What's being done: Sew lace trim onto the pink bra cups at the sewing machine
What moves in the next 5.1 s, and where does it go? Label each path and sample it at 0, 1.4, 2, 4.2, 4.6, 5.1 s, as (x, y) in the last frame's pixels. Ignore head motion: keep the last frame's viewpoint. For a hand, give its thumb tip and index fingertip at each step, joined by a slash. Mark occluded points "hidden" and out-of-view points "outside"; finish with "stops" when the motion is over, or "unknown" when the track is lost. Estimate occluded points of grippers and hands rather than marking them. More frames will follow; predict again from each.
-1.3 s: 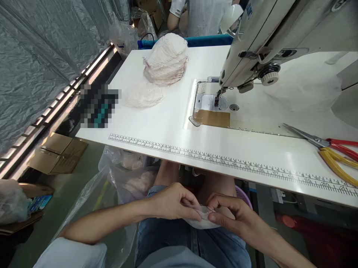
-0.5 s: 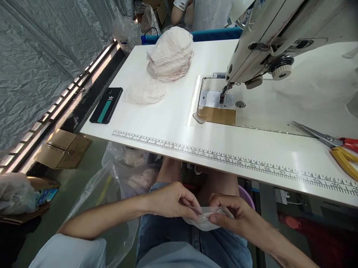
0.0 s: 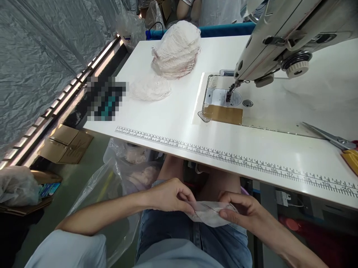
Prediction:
pale pink lace bra cup: (210, 214) (209, 213) (207, 214) (195, 181) (186, 180) (178, 192)
left hand: (197, 216)/(199, 212) (203, 222)/(207, 213) (204, 218)/(204, 214) (180, 191)/(184, 181) (168, 185)/(176, 176) (167, 187)/(178, 186)
right hand: (218, 210)/(221, 217) (209, 211)/(215, 219) (205, 215)/(210, 221) (204, 167)/(207, 177) (194, 167)/(198, 178) (192, 180)/(195, 191)

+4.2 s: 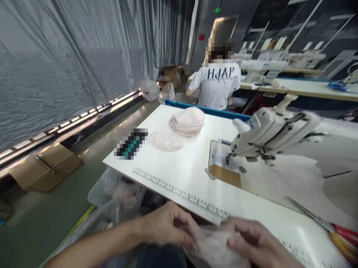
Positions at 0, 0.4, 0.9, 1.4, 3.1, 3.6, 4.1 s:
pale pink lace bra cup: (215, 248) (203, 243) (193, 257) (190, 262) (186, 113) stops
left hand: (202, 258)/(202, 246) (188, 249)/(192, 238) (185, 251)/(191, 252) (182, 258)/(188, 263) (176, 106)/(175, 104) (176, 123)/(180, 118) (172, 149)/(171, 149)
right hand: (222, 232)/(223, 245) (212, 230)/(214, 244) (209, 246)/(210, 263) (205, 262)/outside (198, 101)/(197, 103) (198, 111)/(197, 111) (181, 141)/(184, 145)

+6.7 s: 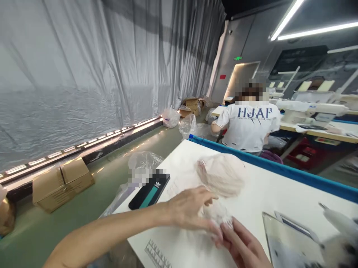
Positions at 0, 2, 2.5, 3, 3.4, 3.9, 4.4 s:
pale pink lace piece: (206, 212) (160, 201) outside outside outside outside outside
left hand: (213, 213)/(217, 194) (187, 208)/(183, 201) outside outside outside outside unknown

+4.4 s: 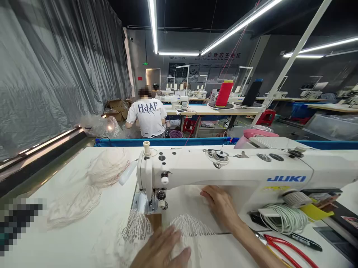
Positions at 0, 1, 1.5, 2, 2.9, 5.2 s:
pale pink lace piece: (183, 245) (189, 239) stops
sheer mesh cup lining: (201, 203) outside hidden hidden (195, 222) hidden

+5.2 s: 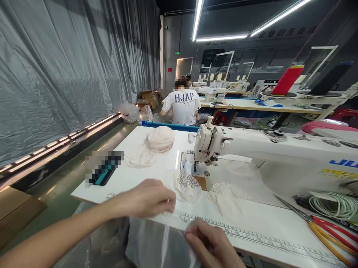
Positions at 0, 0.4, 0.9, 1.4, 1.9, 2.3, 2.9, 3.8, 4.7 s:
pale pink lace piece: (187, 187) (184, 191) (189, 190) (190, 187) (189, 187) (196, 192) (194, 189) (199, 181) (198, 180)
sheer mesh cup lining: (159, 242) (180, 195) (183, 192) (183, 193) (182, 192) (190, 197) (191, 194) (197, 189) (198, 186)
left hand: (171, 207)/(172, 215) (192, 181)/(190, 179) (188, 177)/(188, 172) (185, 172)/(191, 172) (185, 171)/(187, 169) (192, 175)/(194, 173) (190, 171)/(195, 169) (198, 180)/(197, 180) (197, 181)/(196, 184)

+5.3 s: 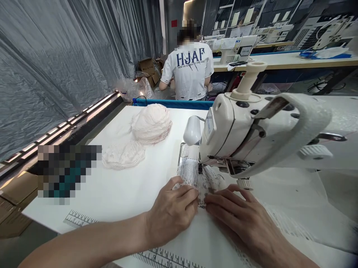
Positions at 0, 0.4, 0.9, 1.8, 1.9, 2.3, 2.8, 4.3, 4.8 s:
pale pink lace piece: (200, 188) (199, 186) (197, 168) (195, 165) (194, 165) (191, 161) (170, 217) outside outside
sheer mesh cup lining: (200, 201) (201, 198) (194, 174) (187, 165) (186, 164) (186, 159) (163, 230) hidden outside
left hand: (197, 197)/(198, 203) (198, 201)/(202, 201) (200, 192)/(201, 184) (198, 186)/(198, 184) (199, 187)/(197, 182) (199, 181)/(197, 168) (177, 198)/(177, 188) unknown
right hand: (217, 206)/(206, 209) (219, 206)/(206, 210) (209, 205)/(206, 182) (211, 201)/(208, 185) (212, 200)/(208, 182) (217, 191)/(210, 175) (206, 204)/(206, 189) unknown

